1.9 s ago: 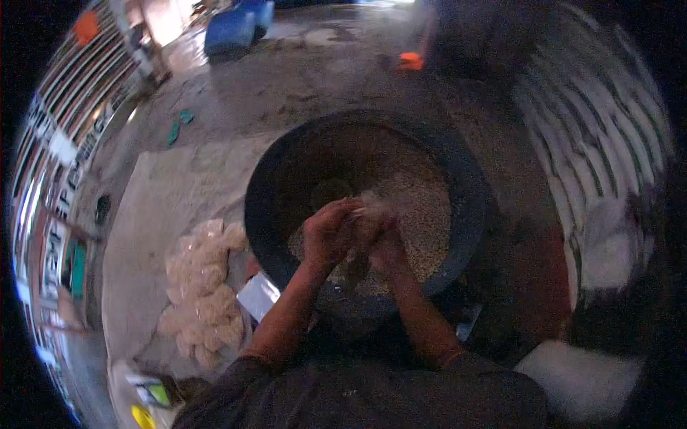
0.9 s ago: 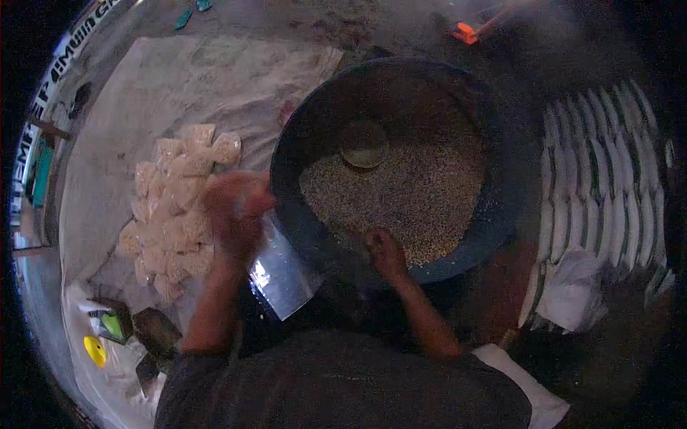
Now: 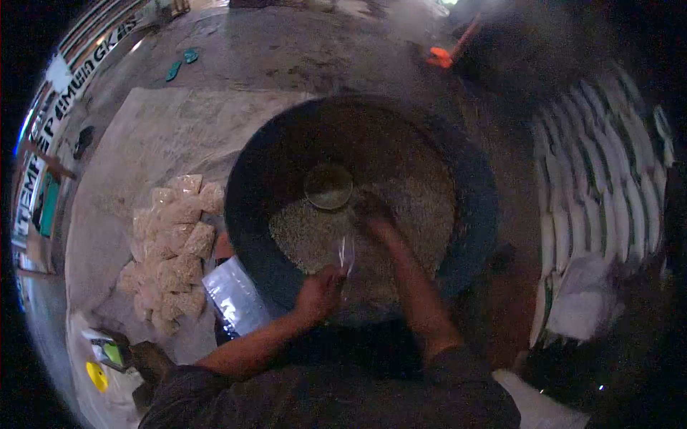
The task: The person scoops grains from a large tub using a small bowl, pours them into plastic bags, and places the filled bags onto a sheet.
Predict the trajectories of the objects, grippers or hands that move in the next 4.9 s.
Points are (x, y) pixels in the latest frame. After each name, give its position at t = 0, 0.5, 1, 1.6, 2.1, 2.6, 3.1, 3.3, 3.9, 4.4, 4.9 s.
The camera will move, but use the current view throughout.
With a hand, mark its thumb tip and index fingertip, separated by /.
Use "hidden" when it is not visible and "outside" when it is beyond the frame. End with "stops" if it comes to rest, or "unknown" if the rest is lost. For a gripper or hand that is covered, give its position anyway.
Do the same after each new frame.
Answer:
small pale green bowl: (328, 186) (339, 204) (350, 223) (383, 290) (386, 276) (393, 264) (332, 191) stops
clear plastic bag: (345, 257) (324, 253) (300, 248) (321, 273) (339, 255) (333, 256) (360, 270) (354, 269) (398, 240) (348, 238) (191, 244)
left hand: (342, 277)/(338, 280) (309, 266)/(314, 271) (308, 270)/(305, 263) (363, 267)/(365, 264) (361, 265)/(366, 263) (347, 255)/(350, 248) (340, 259)/(344, 257) (343, 258)/(342, 253) (363, 220)/(361, 200) (349, 230)/(340, 203) (196, 238)/(190, 226)
right hand: (353, 200)/(349, 204) (310, 179)/(313, 181) (373, 221)/(373, 220) (394, 273)/(383, 262) (376, 250)/(379, 254) (382, 235)/(389, 230) (367, 274)/(376, 261) (372, 255)/(386, 241) (424, 237)/(428, 208) (378, 224)/(357, 216) (338, 282)/(345, 272)

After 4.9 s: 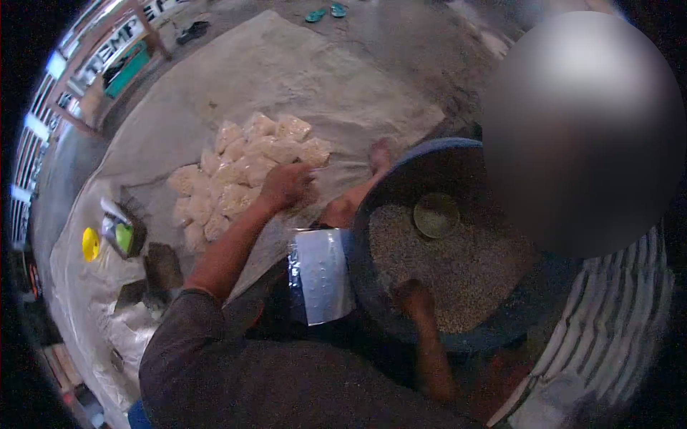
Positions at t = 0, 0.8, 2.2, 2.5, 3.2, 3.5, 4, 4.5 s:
small pale green bowl: (436, 214) (436, 214) (442, 269) (457, 293) (463, 312) (456, 302) (439, 220) (439, 220)
clear plastic bag: hidden (437, 264) (395, 232) (413, 256) (429, 282) (421, 274) (441, 297) (453, 303)
left hand: (309, 189)/(308, 174) (411, 261)/(411, 249) (407, 236)/(409, 227) (443, 271)/(444, 263) (448, 290)/(451, 284) (438, 290)/(440, 283) (436, 279)/(435, 272) (425, 282)/(434, 268)
right hand: (404, 293)/(412, 287) (469, 245)/(476, 231) (461, 288)/(450, 281) (484, 302)/(465, 288) (475, 298)/(479, 287) (471, 285)/(470, 282) (456, 282)/(459, 277) (504, 298)/(510, 270)

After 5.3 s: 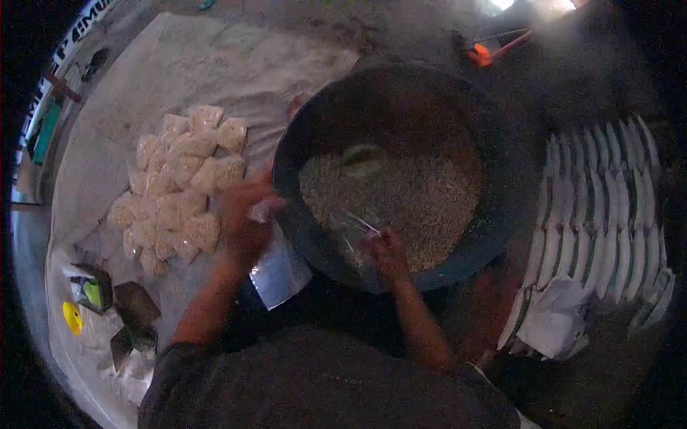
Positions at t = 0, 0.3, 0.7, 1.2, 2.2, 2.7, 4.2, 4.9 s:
small pale green bowl: (363, 161) (363, 161) (360, 170) (352, 219) (377, 222) (378, 227) (411, 261) (397, 220)
clear plastic bag: (361, 240) (367, 218) (323, 246) (259, 299) (292, 261) (300, 257) (360, 234) (365, 226)
left hand: (273, 198)/(264, 192) (352, 202)/(345, 197) (317, 235)/(317, 232) (236, 286)/(229, 276) (313, 249)/(293, 258) (300, 251)/(284, 254) (389, 243)/(390, 234) (376, 243)/(372, 234)
right hand: (371, 236)/(372, 239) (382, 187)/(386, 178) (355, 170)/(360, 149) (367, 210)/(378, 200) (403, 234)/(397, 228) (408, 237)/(398, 232) (413, 237)/(416, 237) (413, 213)/(418, 207)

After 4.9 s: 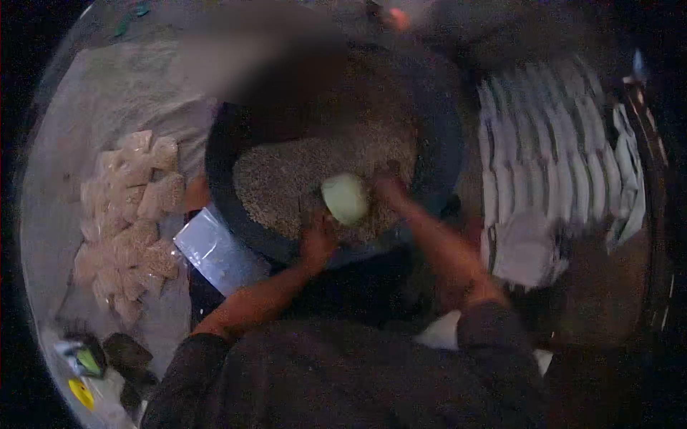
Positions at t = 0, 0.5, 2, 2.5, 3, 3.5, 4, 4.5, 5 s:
small pale green bowl: (346, 197) (305, 150) (305, 150) (305, 150) (294, 144) (285, 171) (335, 196) (365, 244) (372, 231)
clear plastic bag: (316, 212) (338, 207) (149, 317) stops
clear plastic bag: hidden hidden hidden (303, 248) (309, 228) (299, 226) (264, 182) (321, 233) (322, 217)
left hand: (331, 226)/(325, 218) (299, 193)/(299, 174) (215, 276)/(203, 256) (297, 210)/(302, 208) (297, 246)/(292, 246) (277, 236)/(276, 238) (294, 210)/(287, 198) (350, 217)/(354, 217) (338, 221)/(338, 210)
right hand: (359, 187)/(362, 180) (374, 200)/(367, 189) (271, 253)/(272, 241) (315, 221)/(305, 207) (289, 153)/(297, 140) (297, 165)/(301, 160) (378, 202)/(360, 195) (378, 219)/(361, 225) (362, 203)/(363, 205)

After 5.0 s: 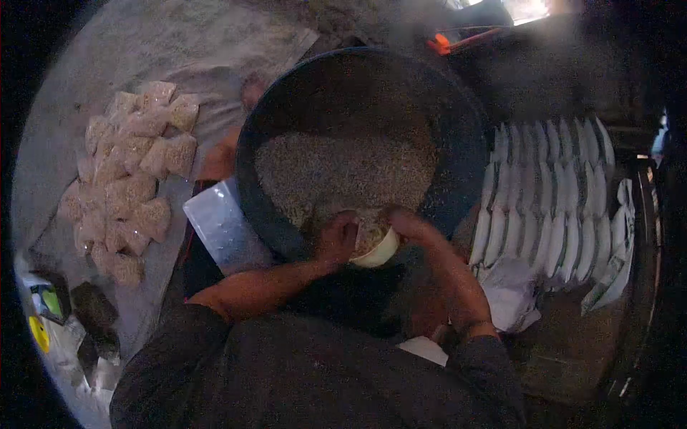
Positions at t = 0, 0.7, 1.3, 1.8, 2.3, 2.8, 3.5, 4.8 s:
small pale green bowl: (375, 242) (374, 189) (325, 142) stops
clear plastic bag: (335, 218) (339, 223) (311, 210) (343, 203) (319, 215) (152, 96) (185, 79) (185, 79)
left hand: (351, 225)/(353, 214) (338, 227)/(339, 217) (298, 216)/(307, 196) (361, 208)/(354, 202) (350, 214)/(350, 200) (167, 108)/(168, 97) (202, 227)/(192, 206) (317, 221)/(306, 222)
right hand: (377, 214)/(375, 216) (387, 201)/(382, 202) (343, 211)/(344, 205) (394, 215)/(381, 200) (376, 213)/(339, 198) (294, 93)/(293, 83) (347, 203)/(348, 192) (333, 162)/(336, 154)

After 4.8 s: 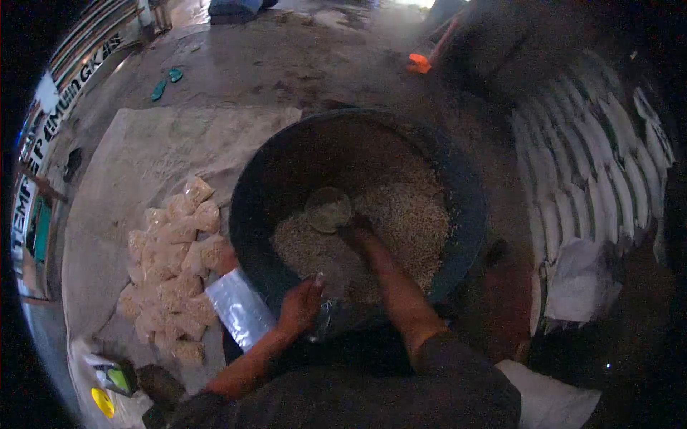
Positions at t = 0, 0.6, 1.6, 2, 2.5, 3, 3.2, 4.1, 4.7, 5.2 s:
small pale green bowl: (327, 209) (399, 180) (370, 266) (362, 264) (380, 294) (393, 292) (369, 281) (351, 274) (315, 209) (315, 209)
clear plastic bag: (327, 300) (339, 293) (318, 317) (314, 310) (332, 292) (349, 275) (330, 280) (343, 275) (364, 279) (344, 276)
left hand: (322, 287)/(317, 290) (324, 285)/(323, 291) (298, 303)/(289, 308) (300, 312)/(296, 313) (347, 261)/(357, 257) (379, 289)/(380, 284) (365, 277)/(370, 272) (363, 273)/(362, 266) (348, 269)/(344, 262) (333, 273)/(334, 269)
right hand: (333, 228)/(336, 220) (389, 178)/(404, 171) (389, 268)/(390, 256) (382, 265)/(372, 263) (396, 278)/(373, 276) (398, 273)/(396, 271) (383, 265)/(384, 263) (376, 254)/(383, 249) (372, 280)/(380, 263) (358, 256)/(367, 244)

